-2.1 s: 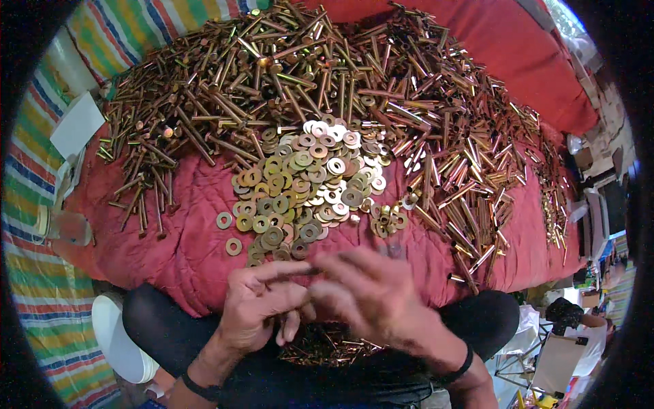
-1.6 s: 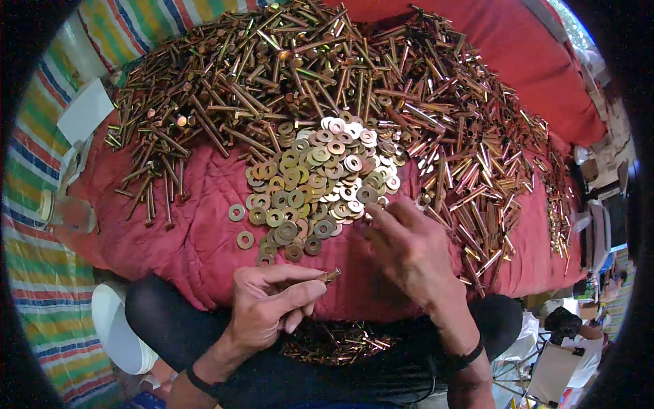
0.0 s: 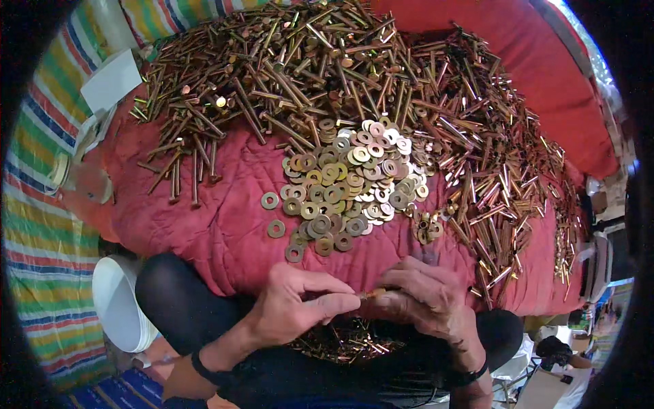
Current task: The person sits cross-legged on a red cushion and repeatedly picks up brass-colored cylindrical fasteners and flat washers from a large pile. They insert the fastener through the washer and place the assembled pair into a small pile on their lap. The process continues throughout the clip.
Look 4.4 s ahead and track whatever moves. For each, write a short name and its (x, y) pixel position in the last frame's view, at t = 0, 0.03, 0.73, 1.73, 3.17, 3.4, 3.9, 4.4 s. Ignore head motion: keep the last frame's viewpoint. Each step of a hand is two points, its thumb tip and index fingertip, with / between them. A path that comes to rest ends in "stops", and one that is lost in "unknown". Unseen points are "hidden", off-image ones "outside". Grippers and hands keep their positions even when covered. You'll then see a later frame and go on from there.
long brass bolt: (337, 297) (337, 296) (324, 295) hidden hidden hidden hidden hidden
long brass bolt: hidden hidden hidden hidden (216, 144) (297, 187) (323, 265) (359, 250)
left hand: (352, 301)/(353, 299) (354, 302)/(354, 297) (335, 298)/(336, 298) (283, 256)/(287, 244) (218, 139)/(217, 134) (294, 178)/(294, 181) (336, 230)/(356, 250) (365, 254)/(371, 246)
right hand: (378, 302)/(382, 289) (377, 299)/(383, 289) (362, 300)/(369, 286) (481, 206)/(479, 194) (455, 204)/(448, 200) (404, 213)/(403, 195) (393, 236)/(405, 206) (398, 246)/(402, 237)

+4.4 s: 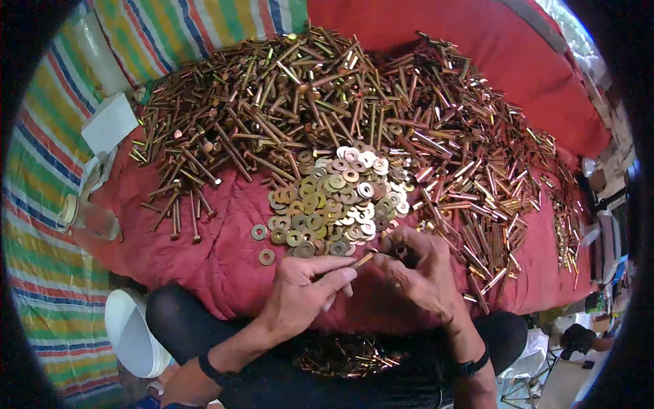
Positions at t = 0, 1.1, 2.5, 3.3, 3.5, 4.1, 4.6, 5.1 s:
long brass bolt: (344, 270) (353, 281) (336, 293) (350, 297) (344, 288) (331, 284) (351, 293) (349, 301)
flat brass washer: (373, 252) (382, 272) (363, 291) hidden hidden hidden hidden hidden
brass tube sleeve: (402, 252) (407, 272) (400, 281) (366, 297) (359, 287) (345, 280) (365, 290) (370, 301)
small brass nut: hidden hidden hidden hidden hidden hidden (390, 278) (388, 297)
left hand: (349, 274)/(357, 266) (360, 285)/(366, 275) (338, 298)/(342, 288) (353, 289)/(366, 280) (356, 296)/(361, 283) (341, 287)/(344, 276) (351, 291)/(357, 299) (358, 307)/(357, 305)
right hand: (382, 263)/(386, 254) (435, 245)/(409, 218) (389, 292)/(387, 273) (395, 286)/(392, 268) (422, 254)/(427, 246) (422, 272)/(421, 244) (393, 286)/(392, 270) (384, 306)/(388, 288)

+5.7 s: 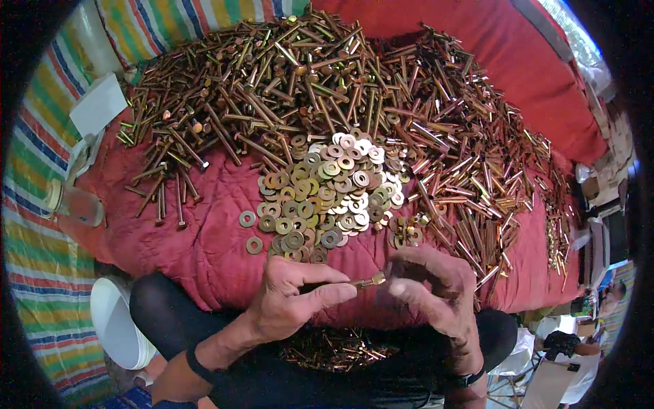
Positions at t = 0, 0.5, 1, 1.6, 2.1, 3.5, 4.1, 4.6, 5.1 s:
long brass bolt: (342, 285) (344, 294) (345, 293) (345, 301) (345, 295) hidden hidden hidden hidden
long brass bolt: (191, 186) (191, 186) (191, 186) (191, 186) (191, 186) hidden hidden (249, 208) (300, 226)
brass tube sleeve: (361, 283) (361, 292) (362, 291) (365, 299) (364, 293) hidden hidden hidden hidden
small brass nut: (378, 278) (378, 290) (380, 289) (381, 296) (380, 290) hidden hidden hidden hidden
left hand: (349, 293)/(349, 287) (347, 295)/(350, 302) (349, 293)/(352, 300) (350, 298)/(352, 309) (351, 298)/(353, 302) (196, 191)/(183, 178) (185, 186)/(180, 188) (231, 202)/(263, 192) (286, 231)/(303, 240)
right hand: (395, 284)/(397, 268) (380, 302)/(379, 277) (377, 306)/(379, 276) (379, 309)/(384, 288) (382, 305)/(393, 282) (432, 208)/(444, 193) (383, 274)/(386, 262) (350, 256)/(357, 242) (346, 250)/(344, 238)

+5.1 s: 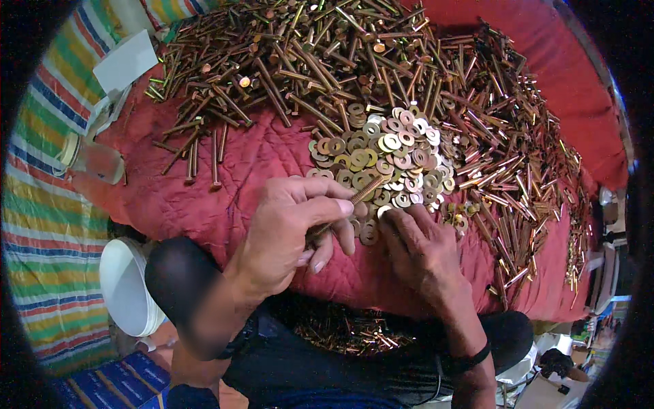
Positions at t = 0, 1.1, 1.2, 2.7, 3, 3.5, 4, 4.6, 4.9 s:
long brass bolt: (358, 197) (409, 265) (411, 265) (397, 254) (399, 262) (390, 273) (392, 270) (398, 261) (393, 270)
flat brass washer: (385, 214) (422, 265) (424, 266) hidden hidden hidden hidden hidden hidden
brass tube sleeve: hidden (469, 237) (469, 239) (410, 253) (413, 261) (407, 271) (412, 272) (414, 261) (414, 272)
small brass nut: hidden hidden hidden (459, 216) (437, 257) (425, 271) (433, 272) (433, 259) (430, 271)
left hand: (345, 200)/(359, 213) (410, 276)/(414, 267) (414, 276)/(418, 267) (403, 254)/(402, 256) (403, 261)/(400, 266) (399, 264)/(394, 279) (411, 278)/(404, 269) (405, 269)/(401, 261) (409, 279)/(405, 273)
right hand: (391, 230)/(391, 217) (515, 196)/(493, 215) (515, 197)/(493, 216) (454, 241)/(461, 229) (439, 266)/(439, 246) (426, 288)/(432, 267) (429, 281)/(437, 261) (435, 272)/(447, 249) (426, 279)/(432, 269)

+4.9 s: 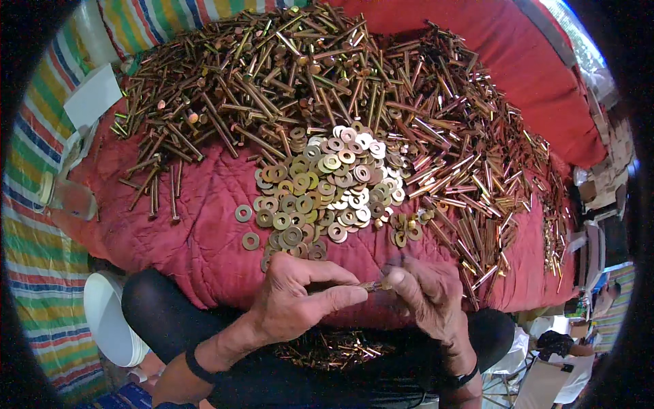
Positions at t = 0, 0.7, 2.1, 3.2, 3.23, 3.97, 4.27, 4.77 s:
long brass bolt: (185, 142) (185, 142) hidden (234, 190) (237, 187) (334, 257) (339, 267) (344, 270)
flat brass washer: hidden hidden hidden (365, 237) (366, 237) (345, 255) (347, 265) hidden
brass tube sleeve: hidden hidden hidden (384, 244) (385, 245) (389, 257) (391, 262) (377, 265)
left hand: (359, 294)/(356, 289) (357, 290)/(357, 287) (219, 158)/(205, 151) (230, 200)/(228, 191) (238, 204)/(236, 195) (332, 267)/(336, 255) (334, 275)/(337, 262) (341, 244)/(375, 276)
right hand: (381, 291)/(388, 281) (372, 297)/(384, 277) (428, 194)/(431, 183) (367, 237)/(362, 236) (369, 237)/(364, 236) (380, 273)/(382, 253) (390, 274)/(383, 250) (346, 331)/(338, 305)

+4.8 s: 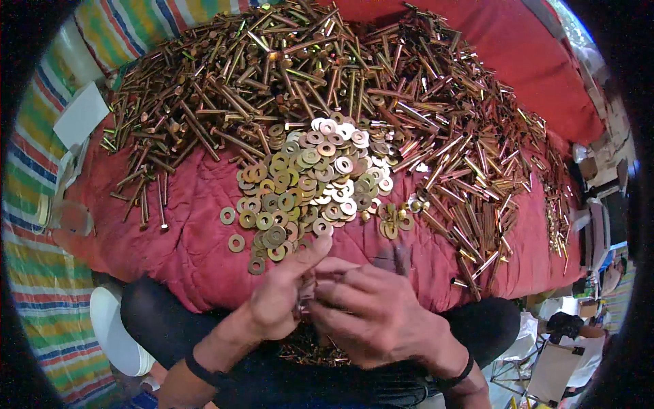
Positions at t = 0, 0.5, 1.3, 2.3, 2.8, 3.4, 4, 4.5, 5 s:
long brass bolt: (327, 267) (331, 270) (326, 268) (332, 286) (332, 283) (337, 282) (340, 343) hidden hidden
brass tube sleeve: (366, 260) (350, 264) (346, 262) (355, 283) (356, 283) (359, 281) (350, 349) hidden hidden
small brass nut: hidden hidden (384, 254) (380, 280) (375, 279) (374, 278) (365, 358) hidden hidden
left hand: (325, 240)/(365, 271) (340, 269)/(348, 262) (335, 268)/(338, 267) (352, 290)/(350, 283) (348, 286)/(350, 283) (349, 282)/(349, 287) (348, 317)/(345, 311) (177, 181)/(159, 170) (169, 189)/(163, 188)
right hand: (337, 330)/(325, 304) (410, 228)/(407, 209) (378, 264)/(379, 244) (373, 280)/(381, 269) (372, 290)/(378, 271) (368, 293)/(373, 270) (400, 271)/(412, 261) (440, 219)/(442, 210) (320, 268)/(315, 251)

